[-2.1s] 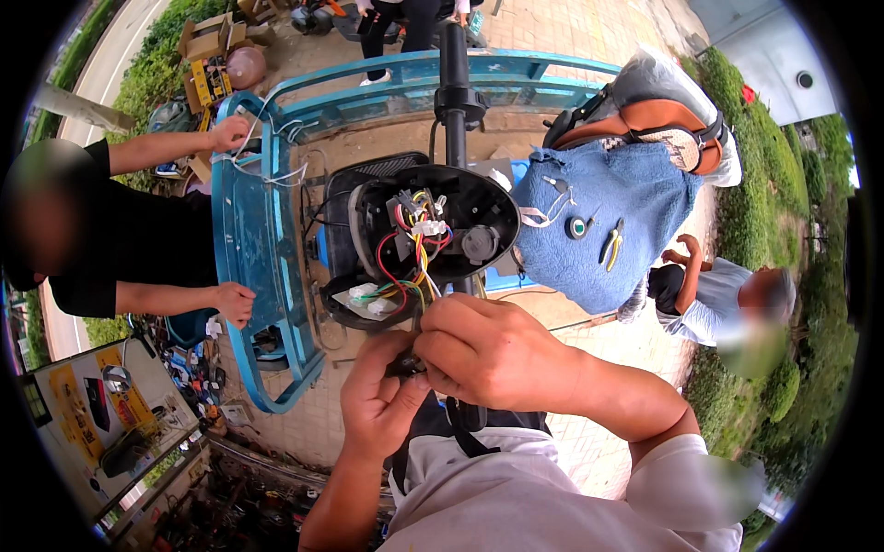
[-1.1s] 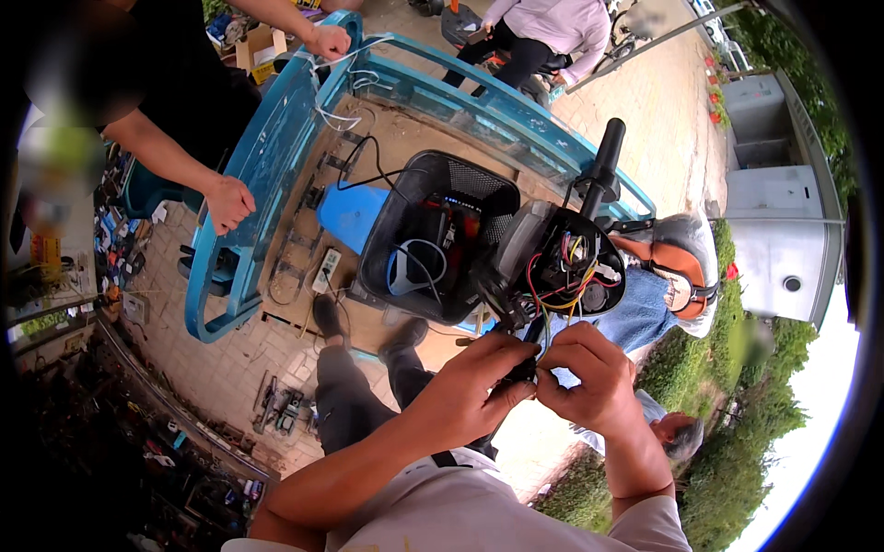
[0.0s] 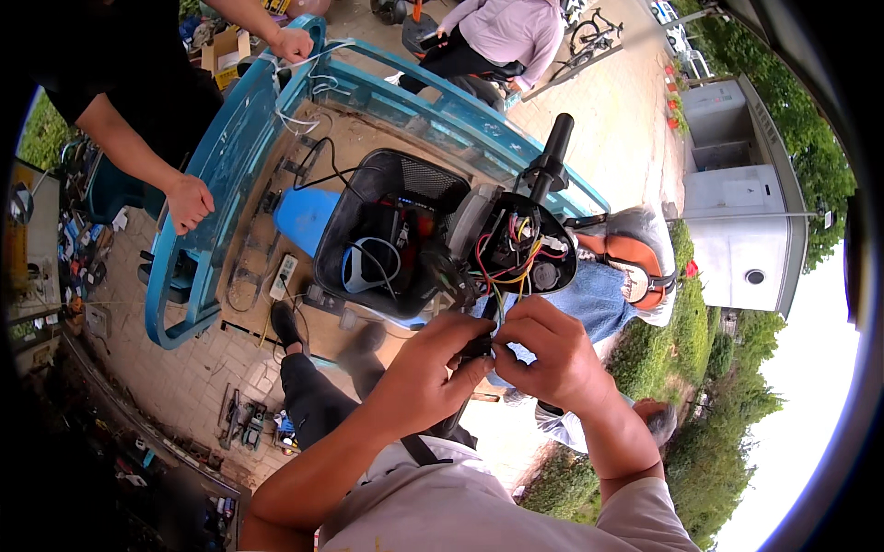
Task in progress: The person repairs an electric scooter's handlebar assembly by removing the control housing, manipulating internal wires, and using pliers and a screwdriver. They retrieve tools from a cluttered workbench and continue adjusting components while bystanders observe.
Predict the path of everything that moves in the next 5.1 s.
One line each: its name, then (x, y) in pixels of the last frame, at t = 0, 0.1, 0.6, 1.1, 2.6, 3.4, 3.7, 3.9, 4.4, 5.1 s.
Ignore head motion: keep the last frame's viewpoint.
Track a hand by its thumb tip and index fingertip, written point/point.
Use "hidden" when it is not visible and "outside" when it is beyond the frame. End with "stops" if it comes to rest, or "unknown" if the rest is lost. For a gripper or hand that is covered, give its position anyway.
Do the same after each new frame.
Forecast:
left hand: (489, 365)/(489, 332) (488, 366)/(485, 332) (487, 364)/(486, 329) (480, 361)/(480, 328) (457, 358)/(474, 328) (474, 357)/(489, 328) (462, 356)/(480, 327) (462, 356)/(479, 327) (460, 355)/(477, 328) (446, 357)/(461, 324)

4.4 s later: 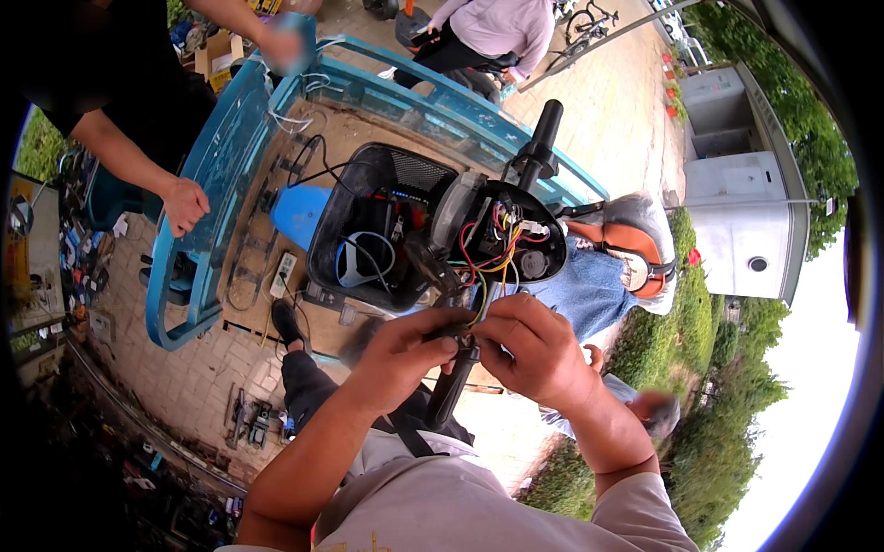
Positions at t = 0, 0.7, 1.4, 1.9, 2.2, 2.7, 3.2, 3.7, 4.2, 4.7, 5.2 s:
small black switch with wires: (456, 333) (467, 339) (446, 331) (446, 311) (446, 311) hidden hidden hidden hidden hidden hidden
left hand: (449, 346)/(467, 318) (434, 348)/(450, 314) (427, 340)/(434, 310) (341, 378)/(342, 340) (195, 347)/(181, 332) (178, 307)/(159, 299) (171, 309)/(153, 289) (177, 349)/(173, 327) (147, 441)/(149, 440) (155, 457)/(159, 456) (100, 485)/(103, 483)

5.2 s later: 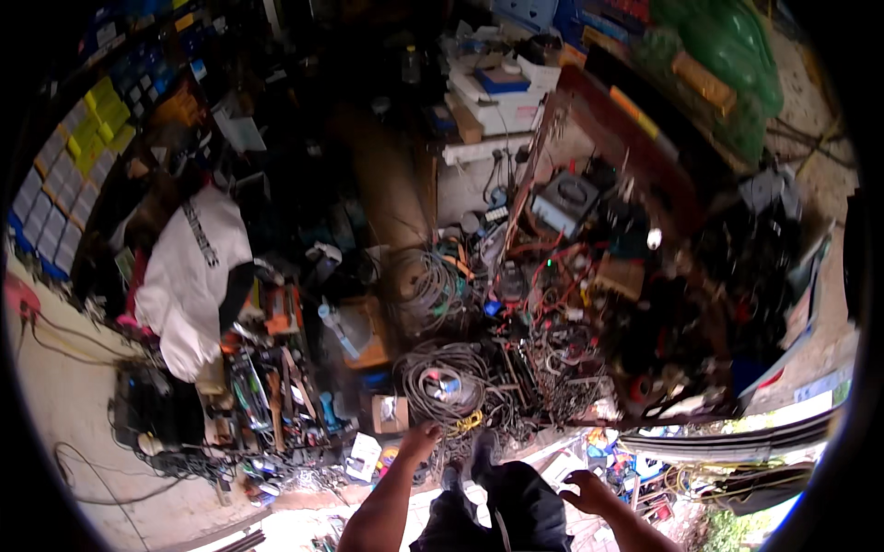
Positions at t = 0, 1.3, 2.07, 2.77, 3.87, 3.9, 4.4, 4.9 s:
red plastic tool case: hidden (321, 96) (321, 96) (321, 96) (325, 96) (325, 95) (328, 79) (314, 47)
left hand: (437, 430)/(433, 426) (309, 224)/(304, 233) (301, 136)/(299, 145) (305, 101)/(304, 106) (324, 94)/(325, 97) (324, 94)/(325, 97) (326, 78)/(327, 82) (312, 45)/(312, 48)
right hand: (557, 497)/(562, 483) (424, 92)/(430, 92) (392, 20)/(396, 20) (342, 53)/(344, 54) (361, 31)/(364, 30) (362, 31)/(364, 30) (354, 38)/(355, 37) (320, 45)/(324, 48)

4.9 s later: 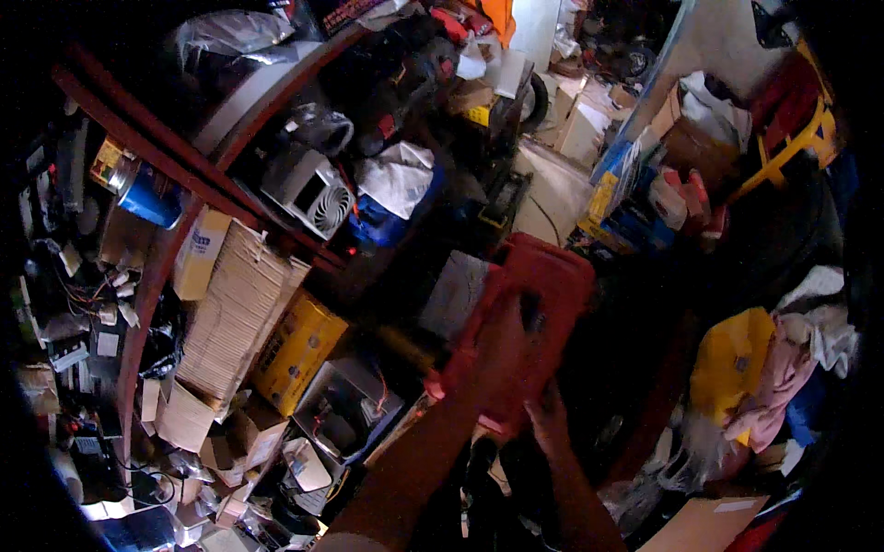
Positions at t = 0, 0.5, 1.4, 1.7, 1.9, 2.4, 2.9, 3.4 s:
red plastic tool case: (522, 328) (445, 279) (442, 274) (455, 260) (457, 255) hidden hidden hidden
left hand: (521, 316)/(516, 312) (448, 292)/(438, 292) (484, 314)/(474, 311) (502, 269)/(492, 269) (494, 231)/(489, 233) (548, 67)/(540, 74) outside outside
right hand: (522, 400)/(540, 372) (518, 427)/(530, 399) (643, 321)/(647, 309) (647, 301)/(651, 292) (637, 235)/(636, 229) (614, 84)/(613, 91) (619, 89)/(622, 102) (638, 70)/(639, 79)

